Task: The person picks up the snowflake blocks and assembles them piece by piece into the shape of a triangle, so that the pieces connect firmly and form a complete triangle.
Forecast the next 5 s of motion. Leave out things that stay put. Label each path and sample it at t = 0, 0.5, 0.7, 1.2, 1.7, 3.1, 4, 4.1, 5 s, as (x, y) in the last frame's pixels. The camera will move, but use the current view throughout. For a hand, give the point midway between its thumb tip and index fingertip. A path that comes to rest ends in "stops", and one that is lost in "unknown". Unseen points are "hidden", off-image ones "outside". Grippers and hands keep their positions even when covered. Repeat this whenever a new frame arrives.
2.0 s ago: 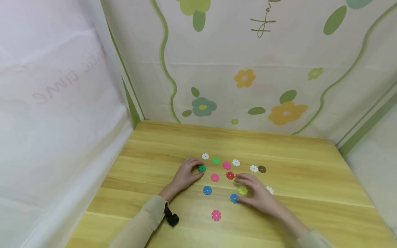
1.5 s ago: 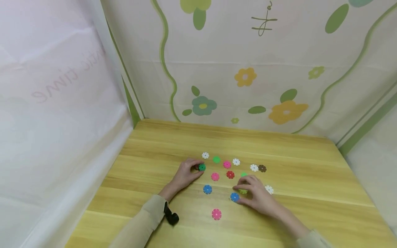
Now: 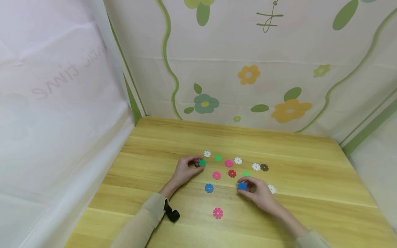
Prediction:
dark green snowflake block: (202, 163) (205, 162) (205, 161) (206, 159) (214, 163) (224, 167) (223, 170) (224, 169) (218, 156)
blue snowflake block: (242, 186) (247, 179) (248, 175) (246, 173) (240, 173) (233, 169) (231, 171) (230, 170) (225, 157)
left hand: (203, 164) (206, 164) (206, 162) (208, 161) (216, 166) (226, 168) (225, 172) (225, 171) (220, 159)
right hand: (238, 190) (243, 180) (245, 177) (243, 176) (237, 175) (231, 171) (228, 172) (228, 171) (231, 164)

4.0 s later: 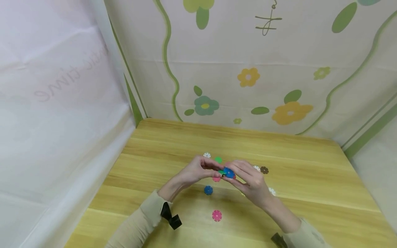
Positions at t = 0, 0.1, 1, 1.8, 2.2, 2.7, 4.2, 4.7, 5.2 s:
dark green snowflake block: (222, 172) (222, 171) (216, 158) (214, 159) (214, 159) (214, 160) (215, 161) (217, 163) (221, 166)
blue snowflake block: (229, 173) (228, 172) (224, 159) (222, 159) (223, 160) (222, 160) (222, 162) (226, 164) (229, 167)
pink snowflake block: (216, 216) (216, 216) (216, 216) (216, 216) (218, 216) (222, 209) (236, 179) (242, 169) (242, 167)
left hand: (223, 174) (223, 173) (219, 160) (216, 161) (216, 161) (216, 162) (217, 164) (219, 166) (222, 169)
right hand: (226, 175) (226, 173) (230, 166) (214, 220) (215, 219) (217, 214) (233, 180) (241, 171) (241, 170)

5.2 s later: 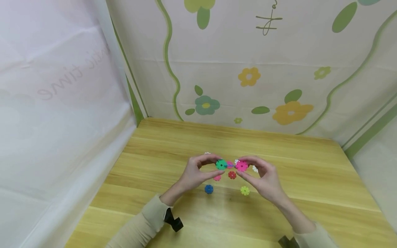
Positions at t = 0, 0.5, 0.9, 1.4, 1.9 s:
right hand: (241, 169) (238, 171) (237, 171) (232, 171) (230, 168)

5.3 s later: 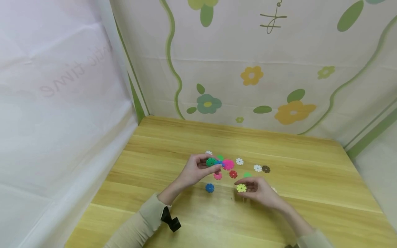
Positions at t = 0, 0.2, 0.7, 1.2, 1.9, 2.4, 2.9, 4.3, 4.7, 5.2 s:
dark green snowflake block: (211, 162) (211, 162) (213, 166) (214, 166) (215, 166) (216, 167) (213, 170) hidden hidden hidden
yellow snowflake block: (241, 188) (244, 178) (242, 170) (241, 167) (240, 166) (239, 168) (237, 170) (234, 168) stops
right hand: (238, 190) (240, 181) (238, 172) (237, 169) (236, 168) (235, 169) (232, 170) (230, 168) (230, 168) (226, 168)

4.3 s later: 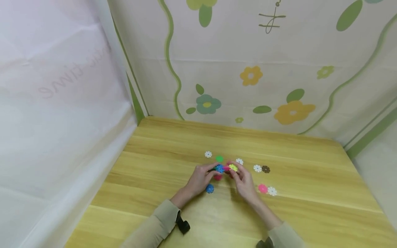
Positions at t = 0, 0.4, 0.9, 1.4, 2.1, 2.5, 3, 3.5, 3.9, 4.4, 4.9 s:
blue snowflake block: (220, 169) (220, 169) (220, 169) (217, 165) (216, 168) stops
pink snowflake block: (226, 169) (226, 169) (227, 167) (224, 164) (222, 169) (220, 170) (219, 172) (220, 166) stops
yellow snowflake block: (233, 168) (233, 168) (233, 169) (230, 160) (228, 165) stops
pink snowflake block: (263, 189) (263, 189) (263, 189) (263, 189) (263, 189) (263, 189) (263, 189) (263, 189) (263, 189) (265, 186) (262, 175)
right hand: (230, 168) (229, 169) (225, 169) (230, 160) (230, 168) (227, 173) (223, 177) (241, 172) (260, 185) (263, 187) (262, 177)

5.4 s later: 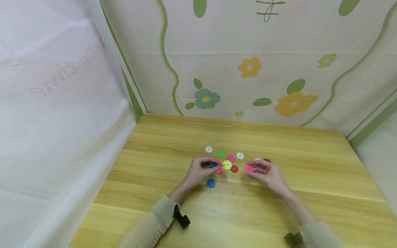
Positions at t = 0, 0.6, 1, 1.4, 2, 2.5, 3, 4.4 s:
dark green snowflake block: (208, 166) (209, 168) (209, 169) hidden hidden hidden hidden (204, 176)
blue snowflake block: (213, 164) (215, 167) (216, 168) (216, 167) hidden hidden (214, 174) (211, 177)
yellow snowflake block: (227, 165) (230, 170) (230, 170) (230, 169) (229, 167) (228, 167) (228, 170) (225, 172)
pink snowflake block: (249, 168) (238, 168) (238, 169) (238, 167) (237, 168) (239, 167) (237, 169) (233, 169)
right hand: (249, 171) (239, 171) (239, 171) (238, 171) (238, 170) (240, 168) (236, 171) (230, 170)

